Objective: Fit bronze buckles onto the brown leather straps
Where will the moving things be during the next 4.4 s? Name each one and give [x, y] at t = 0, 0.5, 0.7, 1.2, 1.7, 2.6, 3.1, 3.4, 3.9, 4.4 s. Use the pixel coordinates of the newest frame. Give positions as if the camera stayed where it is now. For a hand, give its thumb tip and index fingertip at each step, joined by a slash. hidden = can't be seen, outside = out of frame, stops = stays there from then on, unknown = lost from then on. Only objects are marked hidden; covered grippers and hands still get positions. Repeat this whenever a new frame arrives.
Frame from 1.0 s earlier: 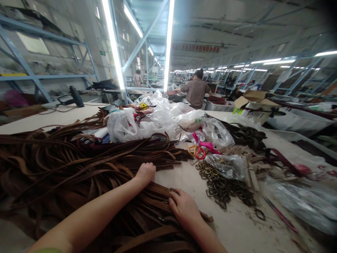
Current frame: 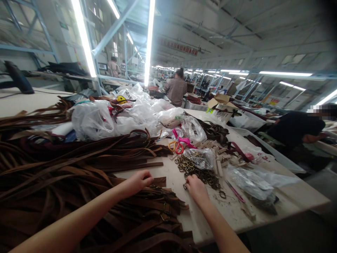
brown leather strap: [154, 181] [153, 170] [152, 170] [150, 173] [148, 173] [142, 175] [147, 186] [150, 185] stops
bronze buckle: [186, 186] [161, 169] [162, 170] [158, 175] [150, 173] [143, 174] [148, 185] hidden hidden hidden
brown leather strap: hidden hidden hidden hidden hidden hidden hidden [142, 167] [153, 172] [158, 175]
left hand: [153, 180]/[151, 183] [153, 171]/[150, 173] [152, 170]/[149, 173] [150, 174]/[147, 177] [150, 173]/[149, 171] [143, 181]/[144, 173] [148, 191]/[146, 186] [142, 175]/[141, 170] [151, 173]/[152, 172] [160, 175]/[158, 178]
right hand: [189, 183]/[188, 183] [162, 168]/[163, 171] [163, 168]/[163, 171] [159, 172]/[159, 174] [149, 173]/[150, 176] [144, 176]/[145, 177] [154, 183]/[154, 179] [164, 178]/[162, 176] [168, 181]/[165, 180] [181, 171]/[181, 171]

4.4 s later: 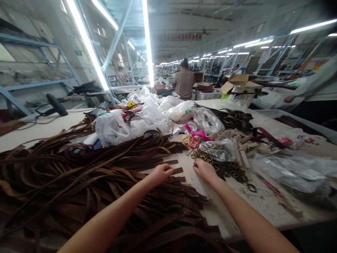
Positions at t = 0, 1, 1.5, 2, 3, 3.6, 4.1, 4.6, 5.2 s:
brown leather strap: [173, 171] [170, 176] [163, 167] [167, 171] [168, 174] [162, 171] [163, 174] [156, 172] [160, 185]
bronze buckle: [195, 164] [201, 167] [164, 174] [168, 178] [172, 173] [169, 171] [165, 172] [159, 171] [163, 181]
left hand: [174, 171]/[173, 174] [171, 175]/[170, 178] [166, 168]/[165, 170] [170, 171]/[168, 175] [170, 174]/[172, 173] [163, 172]/[165, 162] [166, 170]/[166, 173] [160, 171]/[159, 174] [167, 187]/[166, 182]
right hand: [197, 165]/[197, 166] [203, 168]/[204, 170] [170, 173]/[171, 172] [171, 176]/[170, 172] [174, 173]/[172, 172] [169, 170]/[171, 169] [165, 170]/[167, 169] [162, 173]/[164, 172] [169, 179]/[171, 175]

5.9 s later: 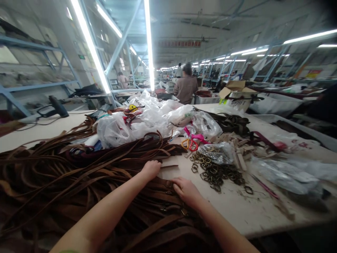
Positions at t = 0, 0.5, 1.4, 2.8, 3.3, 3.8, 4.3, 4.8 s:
brown leather strap: [162, 167] [171, 169] [160, 169] [163, 170] [152, 167] [153, 171] [162, 179] [147, 185]
bronze buckle: hidden [203, 176] [169, 172] [166, 171] [155, 167] [155, 170] [164, 179] [155, 182]
left hand: [159, 169]/[160, 169] [170, 168]/[169, 172] [163, 167]/[161, 170] [163, 170]/[163, 172] [152, 168]/[152, 169] [155, 173]/[155, 170] [158, 176]/[157, 172] [143, 173]/[143, 173]
right hand: [176, 184]/[171, 181] [203, 174]/[204, 174] [171, 166]/[171, 166] [161, 174]/[162, 171] [155, 171]/[157, 171] [156, 172]/[158, 171] [177, 177]/[176, 175] [157, 190]/[154, 184]

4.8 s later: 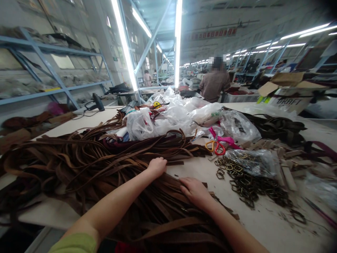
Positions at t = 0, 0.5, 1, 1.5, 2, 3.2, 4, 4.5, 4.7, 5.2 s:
brown leather strap: [169, 163] [199, 167] [207, 174] [201, 165] [196, 162] [198, 173] [181, 165] [182, 165] [180, 166] [185, 171]
bronze buckle: hidden hidden [237, 180] [217, 170] [201, 168] [200, 177] [184, 165] [184, 165] [182, 165] [186, 169]
left hand: [165, 167]/[165, 167] [193, 170]/[192, 171] [198, 175]/[202, 175] [199, 168]/[196, 171] [196, 167]/[193, 170] [196, 171]/[195, 171] [180, 164]/[178, 165] [180, 164]/[177, 167] [179, 166]/[177, 167] [188, 176]/[186, 168]
right hand: [180, 186]/[176, 180] [192, 182]/[188, 179] [235, 183]/[236, 183] [213, 173]/[213, 174] [198, 173]/[198, 172] [195, 173]/[194, 172] [183, 165]/[184, 167] [184, 165]/[186, 168] [183, 165]/[185, 168] [189, 169]/[190, 166]

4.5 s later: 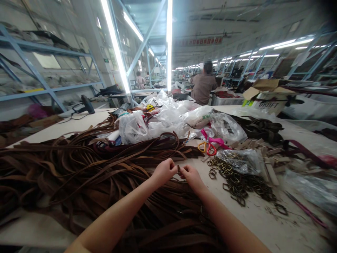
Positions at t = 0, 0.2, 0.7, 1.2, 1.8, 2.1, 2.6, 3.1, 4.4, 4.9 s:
brown leather strap: [177, 169] [175, 169] [180, 174] [180, 182] [180, 182] [180, 182] hidden hidden hidden hidden
bronze buckle: [179, 169] [177, 169] [181, 173] [196, 190] stops
brown leather strap: hidden hidden hidden hidden hidden [182, 164] [188, 173] [198, 183] [192, 171] [193, 178]
left hand: [175, 167]/[173, 170] [174, 169]/[172, 170] [183, 178]/[181, 171] [169, 174]/[167, 175] [165, 165]/[165, 163] [177, 170]/[179, 169] [192, 180]/[194, 175] [203, 186]/[198, 188] [194, 174]/[190, 174] [194, 176]/[191, 176]
right hand: [179, 168]/[181, 170] [178, 167]/[180, 170] [184, 171]/[185, 169] [197, 174]/[193, 170] [186, 186]/[181, 187] [191, 182]/[189, 178] [199, 176]/[198, 175] [207, 180]/[204, 178] [196, 179]/[196, 176] [196, 180]/[193, 174]

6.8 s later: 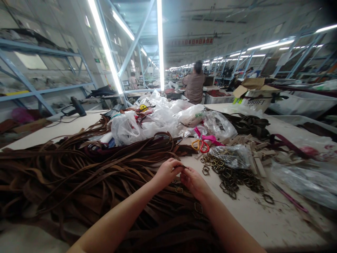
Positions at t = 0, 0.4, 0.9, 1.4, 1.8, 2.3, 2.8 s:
brown leather strap: [181, 168] [175, 164] [174, 168] [183, 174] [174, 182] stops
bronze buckle: [183, 169] [177, 165] [175, 168] [179, 174] [184, 182] stops
brown leather strap: hidden hidden hidden hidden hidden [164, 164] [182, 171]
left hand: [183, 168]/[184, 168] [175, 166]/[174, 165] [176, 166]/[175, 167] [183, 178]/[183, 171] [165, 174]/[162, 175] [165, 168]/[165, 167] [179, 172]/[182, 168]
right hand: [182, 168]/[183, 168] [177, 168]/[178, 169] [176, 171]/[178, 171] [189, 173]/[192, 170] [193, 174]/[191, 168] [179, 184]/[175, 182] [219, 182]/[217, 183]

